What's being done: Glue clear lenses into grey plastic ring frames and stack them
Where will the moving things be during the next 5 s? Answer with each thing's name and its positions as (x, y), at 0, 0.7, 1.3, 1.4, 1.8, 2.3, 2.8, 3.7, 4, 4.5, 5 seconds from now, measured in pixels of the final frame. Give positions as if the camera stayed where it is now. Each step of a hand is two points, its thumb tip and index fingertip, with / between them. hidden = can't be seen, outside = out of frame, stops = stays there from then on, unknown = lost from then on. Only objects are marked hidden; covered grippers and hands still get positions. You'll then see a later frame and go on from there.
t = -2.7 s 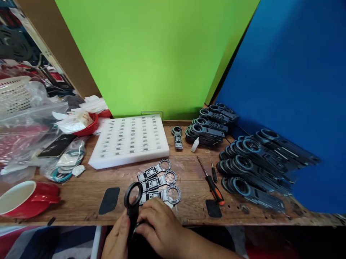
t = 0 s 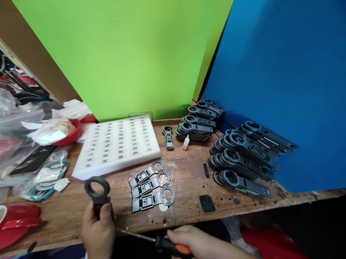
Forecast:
grey plastic ring frame: (101, 204) (154, 203) (152, 213) (153, 214) (145, 216) (155, 218) (159, 233) (159, 217) stops
orange and black screwdriver: (158, 242) (197, 182) stops
small white glue bottle: (186, 143) (186, 143) (186, 143) (186, 143) (186, 143) (186, 143) (186, 143) (186, 143) (186, 143) (186, 149) (176, 196)
left hand: (107, 200)/(104, 200) (152, 208)/(157, 206) (147, 222)/(153, 217) (149, 221)/(154, 218) (143, 217)/(149, 212) (147, 219)/(158, 212) (154, 249)/(160, 227) (155, 225)/(156, 203) (157, 224)/(159, 203) (158, 225)/(160, 206) (158, 223)/(160, 208)
right hand: (167, 230)/(172, 253) (158, 229)/(155, 207) (152, 233)/(151, 227) (152, 234)/(152, 230) (154, 242)/(153, 238) (156, 236)/(157, 236) (174, 210)/(169, 202) (188, 160)/(186, 157) (193, 141)/(182, 140) (186, 144)/(185, 148) (172, 192)/(175, 192)

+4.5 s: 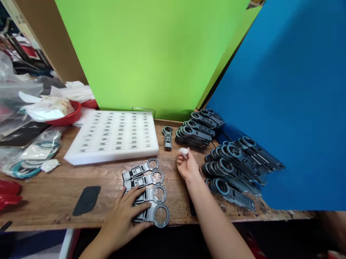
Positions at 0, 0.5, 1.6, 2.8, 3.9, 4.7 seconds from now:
grey plastic ring frame: (149, 214) (149, 217) (148, 216) (125, 227) (125, 218) (115, 210)
small white glue bottle: (184, 152) (168, 196) (164, 200) (188, 157) stops
small black screwdriver: (199, 174) (199, 174) (199, 174) hidden (196, 167) (139, 212)
left hand: (145, 222)/(151, 204) (146, 220)/(150, 206) (146, 220)/(150, 207) (130, 201)/(138, 200) (137, 208)/(131, 201) (126, 200)/(123, 194)
right hand: (185, 147)/(183, 151) (166, 191)/(168, 192) (158, 195)/(159, 201) (190, 157)/(186, 154) (190, 174)/(189, 172) (148, 223)/(140, 205)

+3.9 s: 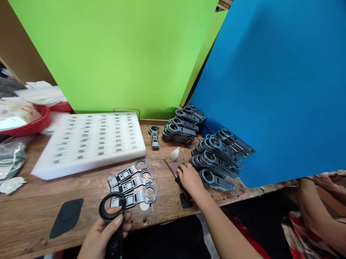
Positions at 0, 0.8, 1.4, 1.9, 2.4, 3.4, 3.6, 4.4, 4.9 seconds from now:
grey plastic ring frame: (114, 227) (102, 220) (103, 220) (103, 222) (105, 223) (111, 218) (111, 221) (140, 235) (140, 235)
small black screwdriver: (184, 163) (131, 216) (130, 216) (130, 216) (129, 219) (133, 213) (171, 178) (185, 172) (185, 172)
left hand: (127, 213)/(120, 208) (114, 207)/(110, 202) (116, 212)/(111, 201) (118, 213)/(111, 201) (116, 215)/(115, 211) (120, 212)/(119, 208) (119, 203)/(116, 198) (141, 212)/(148, 227) (139, 211)/(149, 220)
right hand: (179, 170)/(178, 168) (139, 225)/(129, 210) (137, 226)/(128, 209) (138, 226)/(128, 211) (136, 230)/(127, 212) (141, 207)/(129, 215) (174, 185)/(168, 175) (146, 214)/(138, 189) (151, 204)/(141, 191)

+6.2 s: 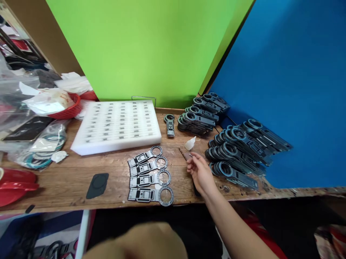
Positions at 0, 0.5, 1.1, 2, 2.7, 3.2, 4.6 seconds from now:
small white glue bottle: (190, 144) (190, 143) (173, 175) (167, 181) (165, 179) (166, 177) (182, 178)
right hand: (193, 156)/(192, 154) (198, 142)/(189, 141) (169, 167)/(169, 169) (160, 177)/(161, 183) (159, 175)/(159, 181) (160, 173)/(160, 178) (175, 173)/(176, 181)

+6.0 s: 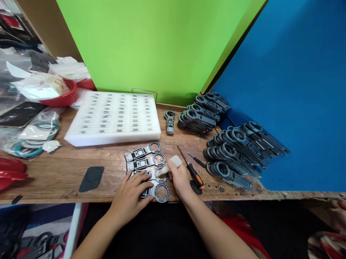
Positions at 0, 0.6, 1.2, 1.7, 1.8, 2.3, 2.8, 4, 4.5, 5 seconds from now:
small white glue bottle: (171, 165) (165, 162) (170, 155) (178, 159) (179, 160) (180, 168) (172, 151) (164, 144) (170, 143) (175, 146)
right hand: (168, 160)/(169, 166) (160, 159)/(162, 167) (167, 152)/(167, 158) (174, 156)/(173, 162) (175, 157)/(174, 163) (174, 165)/(176, 171) (169, 147)/(169, 152) (161, 141)/(162, 146) (167, 139)/(167, 144) (171, 143)/(171, 149)

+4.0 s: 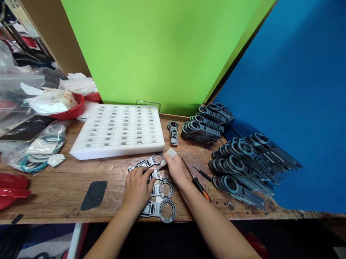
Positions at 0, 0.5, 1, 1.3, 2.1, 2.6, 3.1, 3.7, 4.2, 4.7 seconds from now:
small white glue bottle: (168, 157) (175, 156) (180, 160) (180, 163) (170, 151) (166, 151) (168, 149) (172, 147) (176, 147) (178, 149)
left hand: (153, 177)/(153, 170) (153, 177)/(153, 170) (153, 177)/(153, 170) (153, 177)/(153, 170) (153, 164)/(152, 157) (153, 164)/(152, 157) unknown
right hand: (165, 154)/(166, 159) (172, 152)/(172, 157) (175, 156)/(176, 162) (175, 161)/(177, 168) (167, 148)/(167, 153) (163, 148)/(164, 153) (165, 146)/(165, 150) (170, 143)/(168, 147) (174, 143)/(172, 147) (175, 146)/(174, 151)

